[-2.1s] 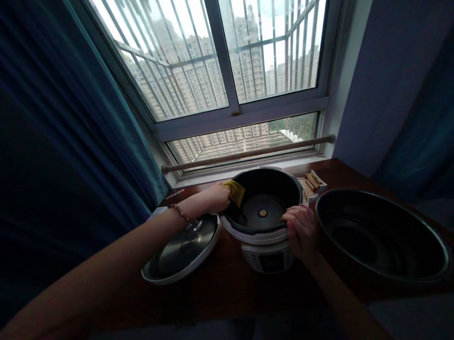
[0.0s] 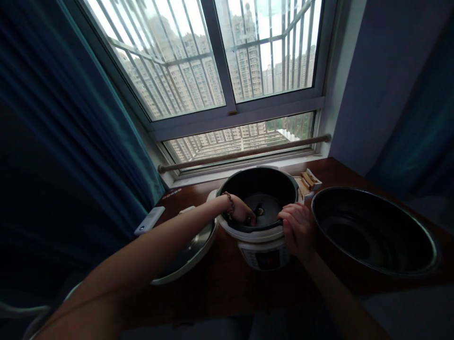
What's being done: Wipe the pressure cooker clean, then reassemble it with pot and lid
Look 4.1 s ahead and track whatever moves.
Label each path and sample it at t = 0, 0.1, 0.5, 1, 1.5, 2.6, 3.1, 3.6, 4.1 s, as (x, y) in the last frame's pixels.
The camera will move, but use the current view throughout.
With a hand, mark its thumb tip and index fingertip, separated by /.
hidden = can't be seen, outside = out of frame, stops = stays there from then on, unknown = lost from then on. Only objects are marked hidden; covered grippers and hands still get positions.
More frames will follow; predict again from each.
yellow and grey cleaning cloth: hidden (263, 221) (250, 213) (233, 212) (212, 287) (295, 335) (292, 292) (290, 287) (278, 291)
right hand: (286, 222)/(279, 221) (287, 222)/(279, 221) (286, 222)/(279, 220) (286, 223)/(278, 221) (296, 247)/(289, 230) unknown

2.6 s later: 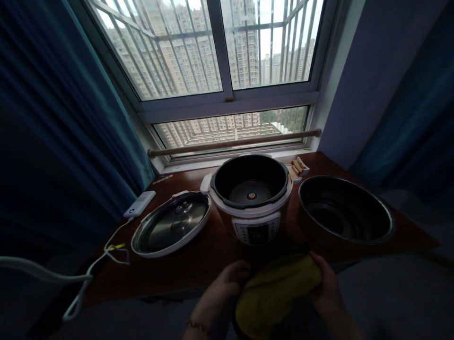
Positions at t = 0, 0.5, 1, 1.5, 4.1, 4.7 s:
yellow and grey cleaning cloth: (277, 293) (276, 262) (275, 258) (265, 262) stops
dark metal inner pot: (344, 212) (344, 212) (344, 212) (344, 212) (383, 141) (244, 151)
left hand: (240, 293)/(252, 270) (271, 291)/(274, 276) (261, 280)/(268, 254) (252, 282)/(258, 258) (199, 136)/(230, 112) (142, 153)/(171, 139)

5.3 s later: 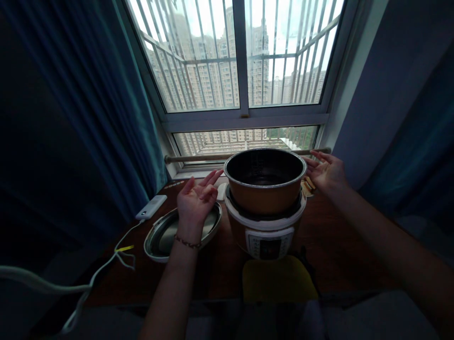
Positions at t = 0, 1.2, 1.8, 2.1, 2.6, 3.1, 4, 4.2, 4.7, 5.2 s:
dark metal inner pot: (265, 178) (265, 189) (266, 190) (266, 190) (266, 191) (267, 191) (265, 192) (265, 192) (265, 187) (266, 184)
pressure cooker base with control panel: (265, 226) (265, 226) (265, 226) (265, 226) (265, 226) (265, 226) (266, 223) (265, 223) (266, 217) (266, 212)
left hand: (195, 179)/(214, 170) (206, 193)/(221, 187) (208, 194)/(222, 188) (209, 195)/(222, 189) (212, 196)/(223, 192) (206, 217)/(210, 204) (240, 247)/(229, 232) (238, 246)/(231, 233) (241, 240)/(235, 227) (244, 236)/(233, 223)
right hand: (318, 156)/(315, 152) (308, 172)/(307, 170) (308, 172)/(307, 171) (306, 171)/(305, 171) (305, 173)/(305, 177) (335, 198)/(328, 190) (272, 257)/(301, 232) (275, 255)/(302, 232) (281, 244)/(299, 223) (285, 241)/(300, 220)

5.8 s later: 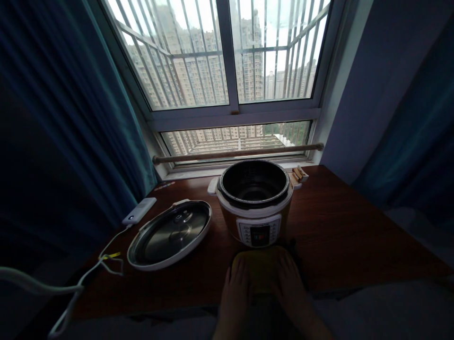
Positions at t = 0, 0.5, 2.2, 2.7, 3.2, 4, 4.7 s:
white-rimmed pressure cooker lid: (170, 235) (170, 235) (171, 247) (163, 236) (196, 223) (246, 185) (252, 184)
left hand: (249, 284)/(251, 263) (232, 283)/(232, 263) (174, 255)/(182, 245) unknown
right hand: (273, 279)/(274, 259) (273, 276)/(273, 257) (206, 260)/(202, 263) (207, 267)/(194, 271) (264, 222)/(254, 214) (289, 172)/(281, 161) (294, 173)/(287, 164)

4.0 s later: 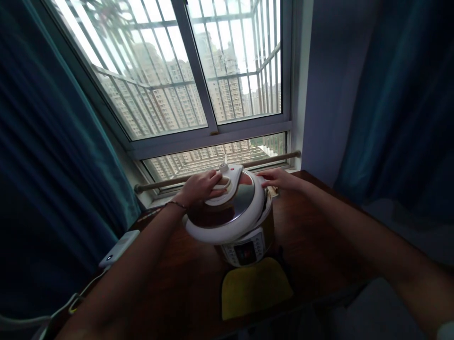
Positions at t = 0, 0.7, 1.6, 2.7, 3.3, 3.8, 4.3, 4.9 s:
white-rimmed pressure cooker lid: (227, 204) (234, 201) stops
left hand: (225, 192)/(221, 179) (233, 189)/(229, 179) (237, 187)/(234, 178) (239, 184)/(233, 178) (242, 183)/(234, 176) (186, 195)/(192, 194) (197, 198)/(202, 199) (195, 202)/(201, 200)
right hand: (262, 187)/(255, 177) (268, 186)/(261, 178) (268, 187)/(264, 184) (265, 182)/(263, 177) (264, 169)/(266, 173) (272, 177)/(268, 182) (267, 180)/(266, 180) (267, 181)/(265, 180)

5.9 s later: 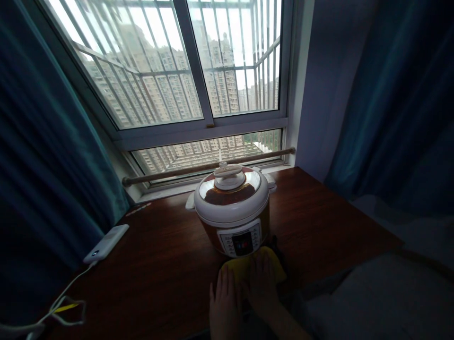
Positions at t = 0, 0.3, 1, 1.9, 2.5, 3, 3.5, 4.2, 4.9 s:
yellow and grey cleaning cloth: (251, 272) (253, 270) (300, 247) (277, 249) (321, 240) (340, 241) (332, 231) stops
white-rimmed pressure cooker lid: (231, 193) (231, 193) (231, 193) (231, 193) (231, 193) (231, 193) (231, 193) (234, 193) (247, 184)
pressure cooker base with control panel: (237, 232) (237, 232) (237, 232) (237, 232) (237, 232) (237, 232) (237, 232) (239, 230) (252, 218)
left hand: (232, 292)/(233, 273) (234, 288)/(234, 272) (293, 266)/(284, 247) (280, 283)/(266, 266) (321, 264)/(306, 243) (344, 271)/(325, 242) (209, 259)/(215, 244) (190, 186)/(202, 188) (209, 190)/(214, 191)
right hand: (242, 278)/(253, 255) (245, 279)/(254, 255) (294, 255)/(300, 235) (272, 261)/(267, 241) (316, 247)/(314, 230) (334, 248)/(333, 230) (316, 214)/(313, 204) (270, 168)/(264, 170) (268, 156)/(262, 162)

